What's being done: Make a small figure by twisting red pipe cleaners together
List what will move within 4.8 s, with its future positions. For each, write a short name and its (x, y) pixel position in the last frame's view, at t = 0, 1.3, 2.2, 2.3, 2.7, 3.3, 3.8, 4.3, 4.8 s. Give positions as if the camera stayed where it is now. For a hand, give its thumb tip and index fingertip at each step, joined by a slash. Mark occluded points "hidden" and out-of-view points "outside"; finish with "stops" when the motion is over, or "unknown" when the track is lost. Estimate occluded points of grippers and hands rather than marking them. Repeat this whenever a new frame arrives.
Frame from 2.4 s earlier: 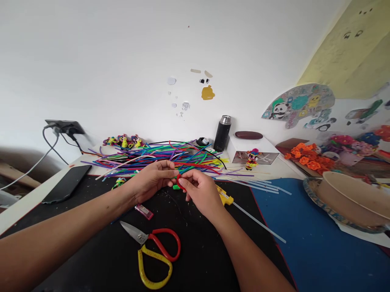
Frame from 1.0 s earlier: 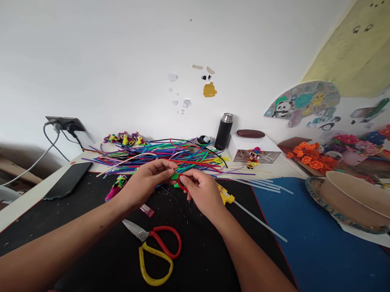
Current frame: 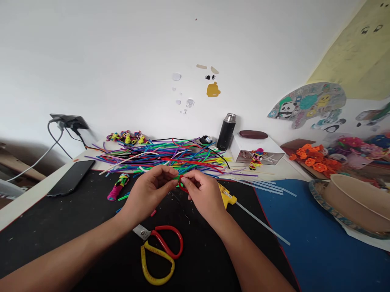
red pipe cleaner with a small green end: (180, 183) (172, 220) (171, 221) (167, 222) (159, 219) (173, 221) (176, 218) (172, 218) (169, 219)
left hand: (182, 181)/(177, 176) (172, 189)/(171, 186) (174, 187)/(176, 180) (174, 186)/(175, 181) (173, 184)/(176, 184) (174, 186)/(176, 186) (173, 189)/(178, 186) (171, 190)/(177, 189) (173, 189)/(176, 186)
right hand: (183, 179)/(181, 182) (172, 189)/(174, 191) (173, 185)/(175, 190) (174, 185)/(175, 190) (174, 186)/(173, 190) (176, 186)/(176, 191) (175, 187)/(176, 192) (173, 187)/(175, 194) (174, 184)/(175, 193)

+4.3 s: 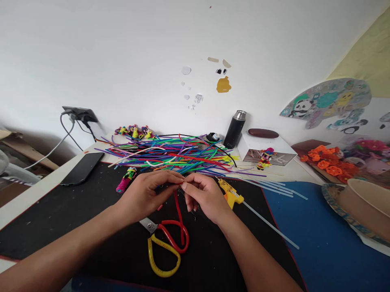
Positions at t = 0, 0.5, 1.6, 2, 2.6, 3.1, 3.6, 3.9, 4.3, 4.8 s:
red pipe cleaner with a small green end: (180, 213) (177, 215) (178, 214) (168, 219) (167, 220) (165, 219) (169, 219) (172, 218) (176, 215) (178, 218)
left hand: (179, 186)/(185, 186) (181, 185)/(184, 182) (177, 186)/(179, 178) (178, 189)/(182, 177) (178, 189)/(180, 178) (180, 188)/(180, 176) (179, 187)/(180, 175) (180, 189)/(180, 176) (176, 190)/(182, 178) (179, 186)/(183, 182)

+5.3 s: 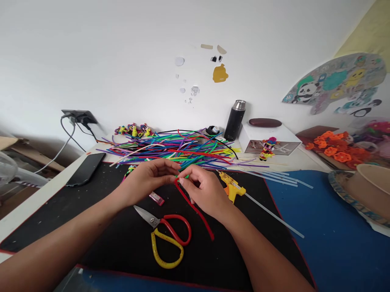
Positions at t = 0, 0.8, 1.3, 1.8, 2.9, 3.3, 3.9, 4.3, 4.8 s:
red pipe cleaner with a small green end: (194, 207) (189, 213) (179, 218) (176, 216) (190, 193) (183, 188) (182, 187) (181, 176) (176, 176)
left hand: (180, 179)/(180, 171) (178, 181)/(180, 172) (176, 185)/(178, 179) (175, 191)/(179, 182) (181, 173)/(175, 169) (178, 178)/(175, 177) (177, 179)/(177, 179) (177, 177)/(184, 174) (176, 172)/(179, 171)
right hand: (182, 180)/(180, 180) (181, 181)/(179, 182) (179, 187)/(175, 189) (179, 192)/(175, 194) (181, 177)/(180, 179) (180, 179)/(176, 181) (181, 180)/(178, 183) (181, 176)/(178, 181) (178, 182)/(174, 182)

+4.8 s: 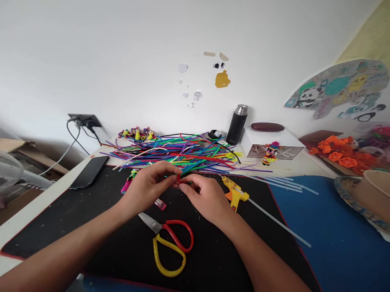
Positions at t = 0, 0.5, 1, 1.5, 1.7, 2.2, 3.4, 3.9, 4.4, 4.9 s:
red pipe cleaner with a small green end: (179, 180) (180, 180) (181, 187) (181, 193) (183, 192) (181, 193) (180, 184) (181, 183) (182, 190) (179, 184)
left hand: (179, 177)/(182, 175) (181, 177)/(181, 174) (183, 188)/(182, 184) (179, 199)/(180, 198) (182, 197)/(182, 196) (182, 198)/(179, 195) (184, 184)/(177, 181) (182, 181)/(177, 178) (182, 179)/(178, 175) (179, 185)/(177, 179)
right hand: (181, 186)/(177, 186) (181, 187)/(179, 191) (180, 187)/(179, 191) (184, 190)/(182, 193) (185, 188)/(184, 192) (184, 190)/(184, 193) (185, 186)/(185, 192) (184, 187)/(185, 193) (182, 187)/(183, 195) (179, 188)/(180, 194)

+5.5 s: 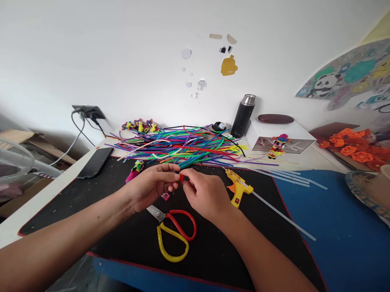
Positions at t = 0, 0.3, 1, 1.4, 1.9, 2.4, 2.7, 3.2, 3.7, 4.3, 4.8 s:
red pipe cleaner with a small green end: (181, 178) (182, 177) (183, 177) (183, 178) (183, 178) (181, 179) (182, 178) (181, 175) (178, 176) (179, 176) (177, 198)
left hand: (180, 179)/(180, 169) (181, 178)/(180, 170) (180, 178)/(180, 170) (182, 179)/(180, 178) (179, 179)/(181, 181) (180, 173)/(176, 175) (179, 172)/(175, 174) (180, 169)/(173, 176) (180, 177)/(174, 181) (180, 178)/(174, 183) (173, 202)/(170, 204)
right hand: (186, 182)/(181, 177) (187, 181)/(181, 177) (186, 180)/(182, 178) (185, 181)/(184, 182) (185, 182)/(184, 185) (180, 183)/(184, 192) (182, 181)/(184, 190) (183, 179)/(183, 190) (182, 182)/(182, 191) (181, 182)/(182, 191) (177, 192)/(179, 196)

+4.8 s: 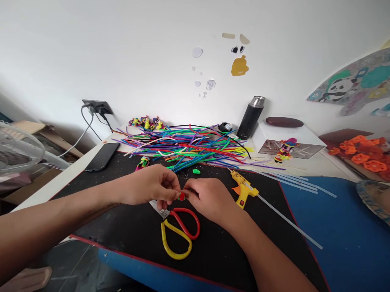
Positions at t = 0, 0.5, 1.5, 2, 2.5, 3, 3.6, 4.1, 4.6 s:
red pipe cleaner with a small green end: (182, 196) (183, 196) (188, 178) (192, 168) (191, 166) (190, 174) (186, 180) stops
left hand: (179, 200)/(176, 201) (178, 198)/(176, 202) (185, 177)/(183, 178) (193, 169)/(189, 169) (190, 168)/(187, 168) (189, 177)/(183, 179) (184, 182)/(180, 183) (183, 185)/(176, 186) (185, 186)/(178, 188)
right hand: (182, 191)/(184, 194) (186, 191)/(191, 195) (190, 182)/(193, 191) (194, 176)/(196, 185) (196, 173)/(196, 180) (193, 176)/(193, 183) (191, 183)/(183, 180) (188, 185)/(182, 183) (190, 185)/(187, 186)

